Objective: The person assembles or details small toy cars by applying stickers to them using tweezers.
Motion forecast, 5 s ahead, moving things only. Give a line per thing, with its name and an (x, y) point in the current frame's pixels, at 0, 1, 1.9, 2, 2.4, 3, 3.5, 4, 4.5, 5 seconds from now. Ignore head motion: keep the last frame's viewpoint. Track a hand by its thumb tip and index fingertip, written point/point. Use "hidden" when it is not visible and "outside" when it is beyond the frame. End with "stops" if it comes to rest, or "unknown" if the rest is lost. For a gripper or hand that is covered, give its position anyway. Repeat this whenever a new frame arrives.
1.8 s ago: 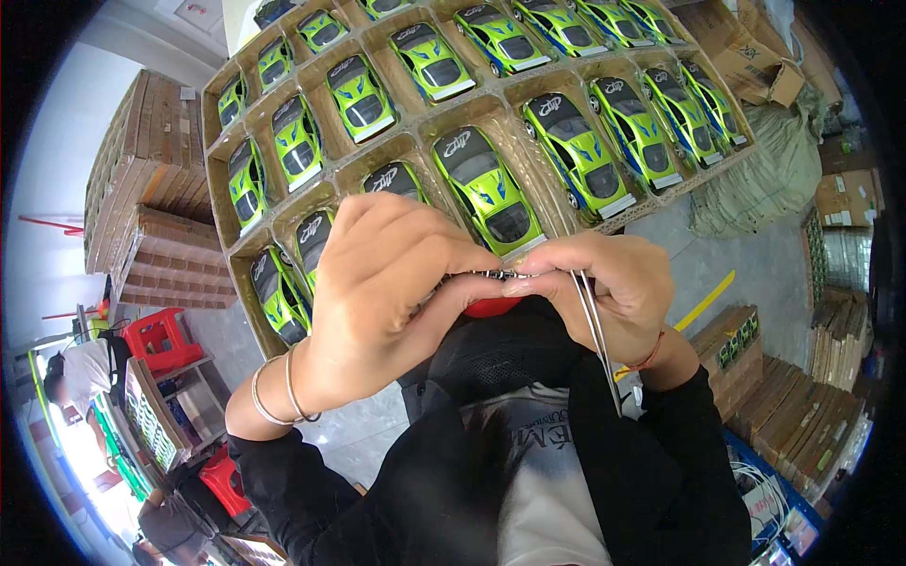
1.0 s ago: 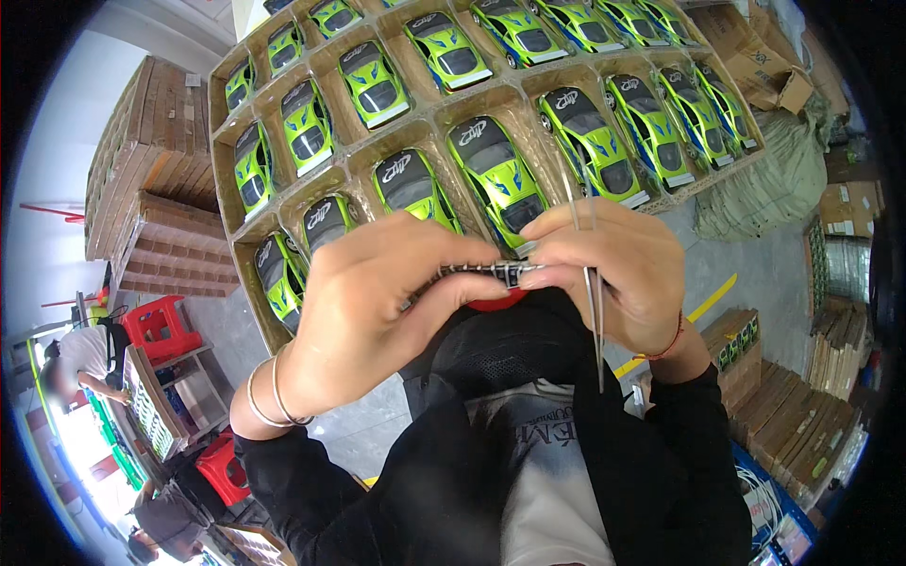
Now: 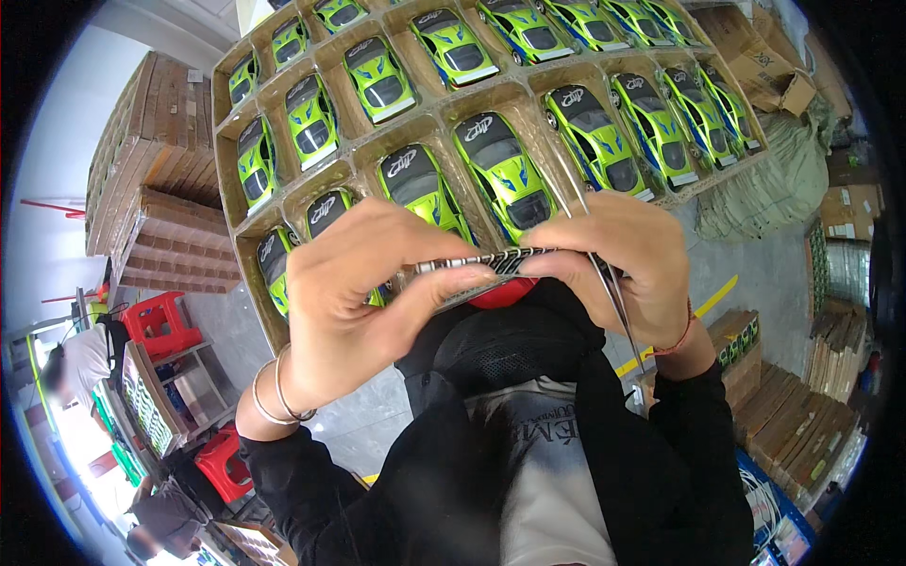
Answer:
metal tweezers: (600, 269) (602, 293) (635, 280) (644, 281) (633, 280) (713, 233) (659, 206) (681, 244) (664, 287) (662, 284)
black and white sticker sheet: (495, 260) (498, 265) (539, 257) (548, 255) (548, 250) (532, 195) (516, 159) stops
left hand: (467, 274)/(458, 258) (463, 272)/(464, 259) (488, 258)/(494, 245) (496, 258)/(500, 245) (506, 252)/(510, 242) (507, 170)/(548, 171) (566, 206)/(577, 168) (546, 238)/(548, 221) (534, 270)/(546, 254) (534, 270)/(550, 255)
right hand: (537, 267)/(541, 242) (532, 287)/(541, 257) (579, 263)/(595, 227) (588, 259)/(604, 225) (585, 257)/(593, 221) (700, 185)/(645, 182) (705, 223)/(607, 127) (710, 250)/(646, 190) (626, 295)/(629, 277) (623, 291)/(622, 276)

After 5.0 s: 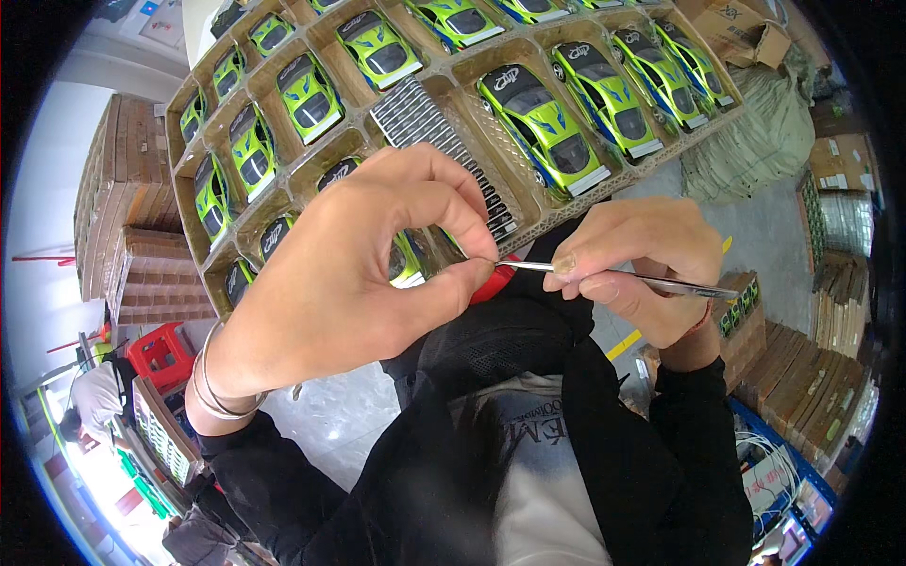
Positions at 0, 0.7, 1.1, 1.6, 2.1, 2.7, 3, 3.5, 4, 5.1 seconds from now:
metal tweezers: (617, 279) (719, 185) (709, 161) (681, 159) (523, 243) (519, 335) (527, 337) (532, 338) (533, 340) (542, 330)
green toy car: hidden hidden outside (537, 43) (334, 298) (384, 317) (390, 315) (397, 315) (405, 302) (391, 304)
left hand: (465, 279)/(479, 262) (607, 10)/outside (612, 4)/(641, 11) outside (362, 327)/(300, 287) (402, 336)/(333, 274) (403, 334)/(334, 275) (411, 331)/(346, 276) (415, 343)/(355, 348) (406, 333)/(348, 351)
right hand: (571, 290)/(568, 274) (727, 181)/(701, 167) (723, 150)/(691, 148) (689, 153)/(656, 146) (575, 227)/(537, 229) (521, 339)/(489, 338) (529, 334)/(493, 327) (528, 330)/(490, 333) (525, 329)/(494, 337) (544, 307)/(511, 319)

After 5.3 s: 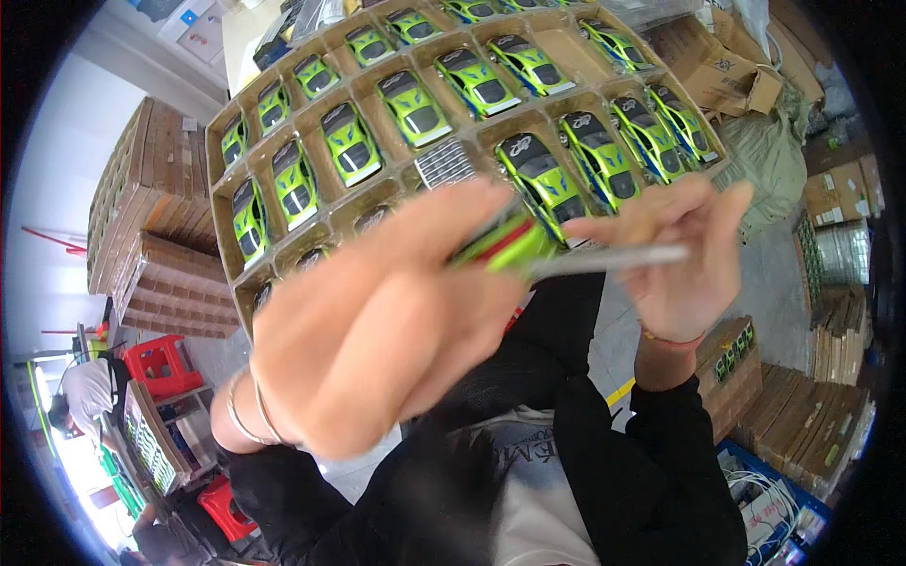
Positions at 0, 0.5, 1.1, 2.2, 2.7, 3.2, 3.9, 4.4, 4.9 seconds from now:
metal tweezers: (602, 260) (730, 118) (691, 188) (524, 255) (515, 123) (517, 118) (536, 194) (548, 197) (551, 195)
green toy car: (505, 243) (631, 64) (571, 51) stops
green toy car: (531, 65) (540, 70) (550, 75) (353, 150) (389, 169) (387, 170) (437, 202) (445, 195) (454, 189)
left hand: (480, 283)/(458, 267) (654, 76)/(653, 50) (557, 83)/(566, 70) (328, 175)/(322, 127) (388, 211)/(402, 178) (377, 209)/(390, 172) (446, 241)/(427, 162) unknown
right hand: (751, 193)/(668, 220) (787, 146)/(731, 102) (714, 170)/(676, 171) (513, 261)/(488, 220) (479, 111)/(485, 139) (476, 111)/(477, 139) (570, 161)/(545, 192) (577, 171)/(549, 197) (569, 169)/(544, 195)

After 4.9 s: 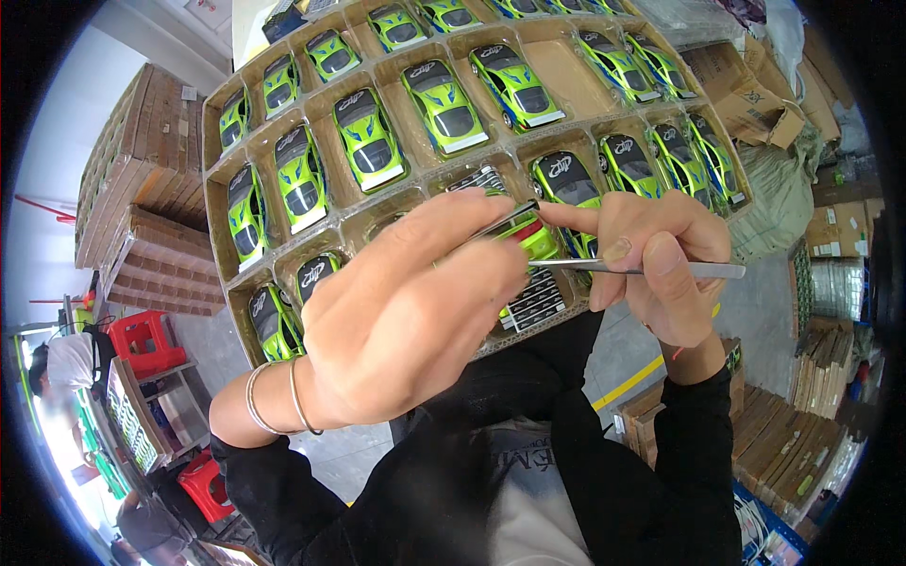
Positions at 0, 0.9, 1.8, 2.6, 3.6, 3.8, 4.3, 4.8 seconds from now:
metal tweezers: (630, 267) (740, 166) (605, 170) (578, 160) (578, 156) (593, 151) (630, 233) (628, 232)
green toy car: (518, 238) (647, 30) (585, 75) stops
green toy car: (515, 86) hidden (498, 28) (440, 155) (441, 168) (460, 173) (508, 223) (506, 219)
left hand: (496, 288)/(496, 231) (645, 99)/(675, 60) (528, 11)/outside (440, 167)/(440, 93) (443, 177)/(440, 98) (461, 185)/(471, 106) (511, 252)/(512, 170) (510, 245)/(506, 163)
right hand: (658, 245)/(619, 262) (791, 193)/(759, 172) (558, 150)/(558, 181) (545, 139)/(537, 168) (545, 138)/(535, 165) (561, 139)/(544, 164) (681, 210)/(634, 232) (675, 215)/(626, 231)

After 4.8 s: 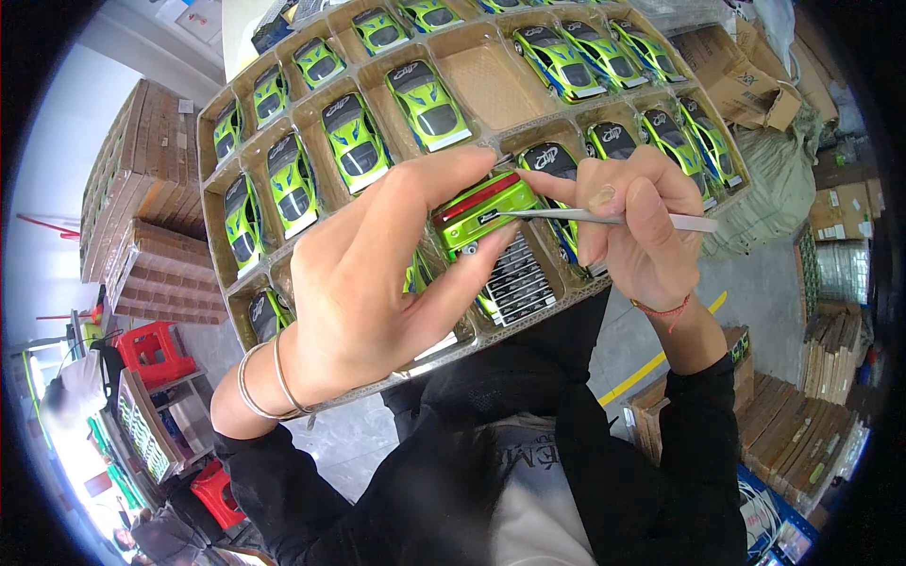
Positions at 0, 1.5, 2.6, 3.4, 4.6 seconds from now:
metal tweezers: (606, 216) (691, 131) (571, 157) (590, 146) (601, 219)
green toy car: (483, 211) (550, 110) (494, 83) stops
green toy car: (428, 105) hidden (397, 64) (442, 156) (474, 206)
left hand: (489, 236)/(476, 155) (552, 134)/(573, 81) (387, 80)/(405, 50) (436, 182)/(420, 90) (478, 234)/(471, 158)
right hand: (654, 195)/(605, 216) (741, 139)/(696, 133) (528, 134)/(533, 166) (562, 120)/(544, 147) (645, 186)/(601, 213)

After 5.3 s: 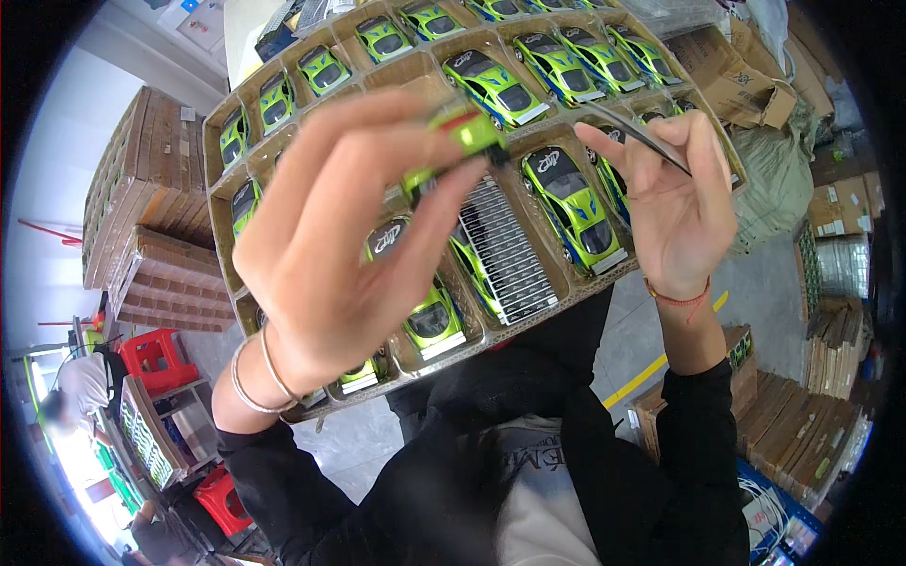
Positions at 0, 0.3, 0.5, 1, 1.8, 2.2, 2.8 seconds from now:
metal tweezers: (644, 137) (611, 171) (594, 184) (569, 162) (569, 163) (576, 162) (613, 223)
green toy car: (456, 144) (442, 93) (419, 117) stops
green toy car: (370, 150) (370, 150) (370, 150) (348, 111) (472, 161) (468, 161) (483, 206)
left hand: (459, 183)/(442, 147) (447, 102)/(441, 74) (398, 157)/(400, 135) (348, 131)/(373, 93) (441, 161)/(469, 112) (439, 170)/(463, 117) (484, 232)/(476, 158)
right hand: (720, 128)/(665, 140) (626, 137)/(585, 154) (570, 155)/(554, 187) (535, 132)/(537, 171) (538, 137)/(537, 173) (545, 137)/(536, 171) (671, 195)/(626, 222)

